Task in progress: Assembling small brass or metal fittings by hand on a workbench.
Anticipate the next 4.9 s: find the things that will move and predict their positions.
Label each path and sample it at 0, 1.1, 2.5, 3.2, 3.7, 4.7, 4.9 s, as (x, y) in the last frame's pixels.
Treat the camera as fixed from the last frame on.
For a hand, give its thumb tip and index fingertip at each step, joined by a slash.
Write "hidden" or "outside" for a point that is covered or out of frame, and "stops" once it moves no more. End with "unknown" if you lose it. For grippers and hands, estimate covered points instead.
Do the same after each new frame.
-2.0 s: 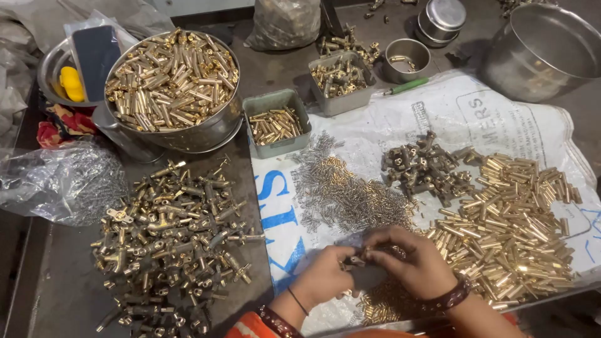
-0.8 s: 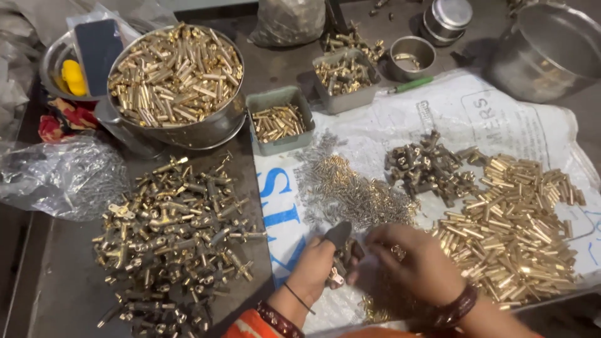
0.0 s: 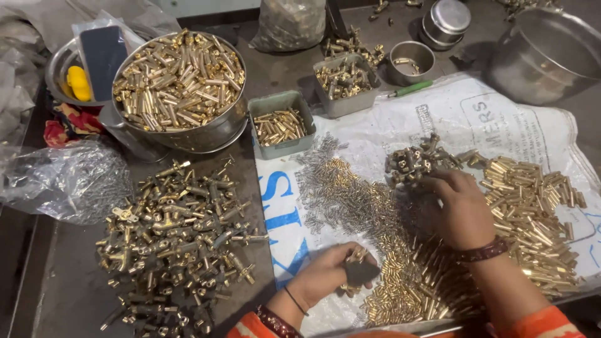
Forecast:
left hand: (358, 271)/(372, 263) (374, 285)/(372, 277) (360, 273)/(370, 265) (364, 281)/(379, 270) (365, 282)/(370, 270) (350, 243)/(366, 258) (343, 231)/(363, 257)
right hand: (417, 196)/(417, 189) (417, 217)/(419, 210) (441, 220)/(449, 214) (386, 246)/(378, 233) (377, 263)/(372, 238) (417, 207)/(423, 202) (413, 214)/(415, 208)

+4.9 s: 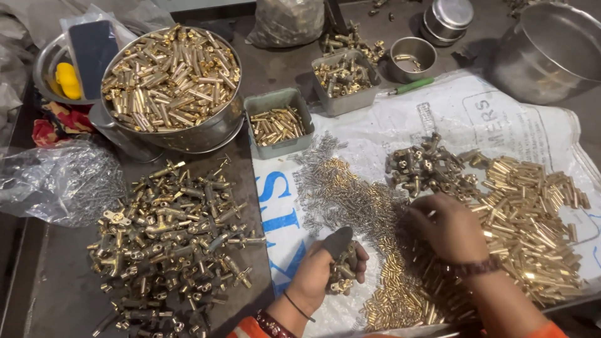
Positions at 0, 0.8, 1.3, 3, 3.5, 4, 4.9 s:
left hand: (342, 232)/(362, 258) (344, 233)/(360, 256) (339, 233)/(352, 244) (213, 228)/(187, 192) (358, 272)/(365, 258) (339, 268)/(349, 256) (344, 273)/(354, 255)
right hand: (413, 212)/(415, 207) (415, 202)/(421, 200) (362, 256)/(360, 244) unknown

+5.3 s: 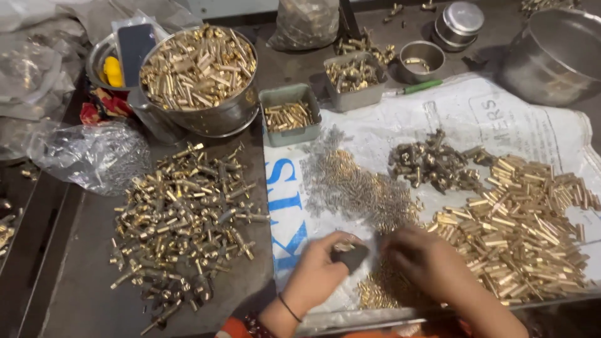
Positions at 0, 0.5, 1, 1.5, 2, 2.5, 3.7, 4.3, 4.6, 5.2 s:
bunch of brass flanged fittings: (344, 248) (345, 242) (364, 247) (350, 204) (363, 234) (375, 250) (349, 243) (349, 252) (353, 251) (348, 240)
left hand: (353, 258)/(362, 245) (349, 254)/(358, 236) (367, 263)/(376, 242) (360, 216)/(372, 202) (365, 250)/(374, 230) (372, 268)/(380, 252) (351, 221)/(360, 246) (352, 225)/(361, 243) (352, 232)/(362, 243) (348, 227)/(351, 241)
right hand: (395, 256)/(385, 239) (381, 250)/(377, 233) (386, 248)/(381, 244) (447, 211)/(450, 209) (416, 219)/(410, 205) (397, 247)/(392, 235) (378, 259)/(382, 247) (366, 250)/(367, 238) (366, 250)/(364, 241) (444, 189)/(455, 176)

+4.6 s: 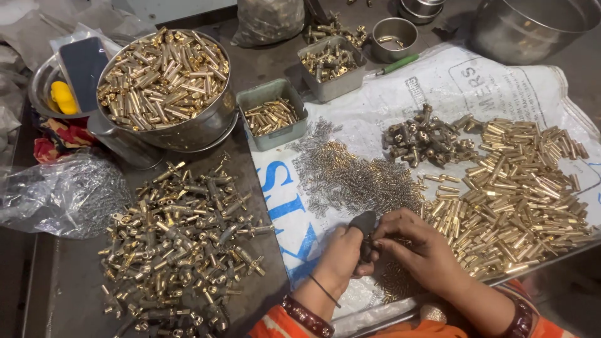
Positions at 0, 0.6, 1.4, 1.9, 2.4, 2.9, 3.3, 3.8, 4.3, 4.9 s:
bunch of brass flanged fittings: (367, 248) (359, 237) (347, 226) (359, 220) (347, 210) (335, 200) (369, 224) (379, 236) (375, 238) (357, 222)
left hand: (361, 227)/(374, 238) (356, 223)/(362, 237) (361, 234)/(364, 213) (362, 238)/(374, 212) (356, 225)/(360, 210) (342, 213)/(343, 194) (364, 241)/(366, 219) (380, 254)/(386, 231) (377, 255)/(385, 233) (359, 238)/(374, 215)
right hand: (382, 245)/(379, 236) (445, 167)/(454, 152) (401, 241)/(390, 230) (412, 221)/(405, 212) (372, 272)/(363, 252) (354, 296)/(342, 282) (392, 231)/(387, 220) (395, 233)/(391, 224) (395, 237)/(392, 228) (450, 183)/(452, 173)

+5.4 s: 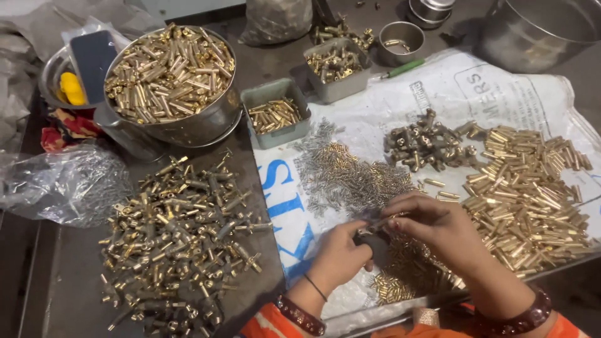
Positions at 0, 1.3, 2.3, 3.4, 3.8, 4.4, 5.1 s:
bunch of brass flanged fittings: (365, 232) (353, 247) (350, 251) (353, 259) (355, 255) (363, 240) (340, 221)
left hand: (368, 248)/(378, 229) (355, 212)/(366, 237) (347, 216)/(361, 233) (354, 225)/(365, 238) (361, 227)/(372, 239) (376, 245)/(375, 226) (355, 223)/(351, 210)
right hand: (395, 224)/(387, 214) (388, 245)/(386, 232) (376, 236)/(373, 224) (380, 235)/(380, 226) (452, 165)/(461, 144) (420, 204)/(412, 186) (375, 287)/(374, 281)

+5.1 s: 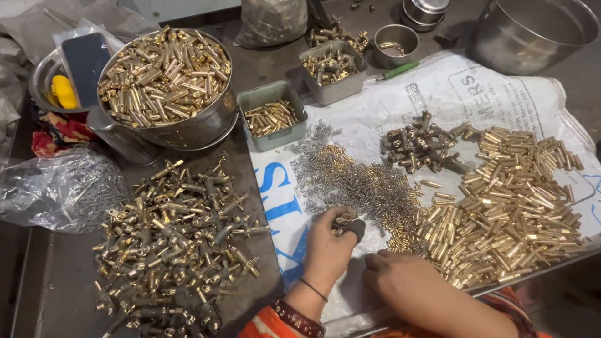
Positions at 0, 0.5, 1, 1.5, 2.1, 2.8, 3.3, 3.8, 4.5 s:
bunch of brass flanged fittings: (342, 224) (346, 226) (359, 231) (363, 231) (344, 221) (369, 243) (370, 247) (351, 251) (352, 258)
left hand: (357, 226)/(353, 213) (353, 234)/(362, 218) (361, 244)/(368, 223) (367, 241)/(368, 217) (351, 231)/(359, 216) (382, 252)/(377, 234) (375, 262)/(385, 246) (356, 220)/(370, 231) (357, 216)/(369, 234)
right hand: (378, 290)/(376, 284) (377, 286)/(375, 280) (391, 231)/(386, 210) (390, 233)/(381, 222) (421, 209)/(413, 201) (390, 226)/(382, 217) (392, 235)/(385, 226) (395, 253)/(384, 237) (376, 249)/(378, 236)

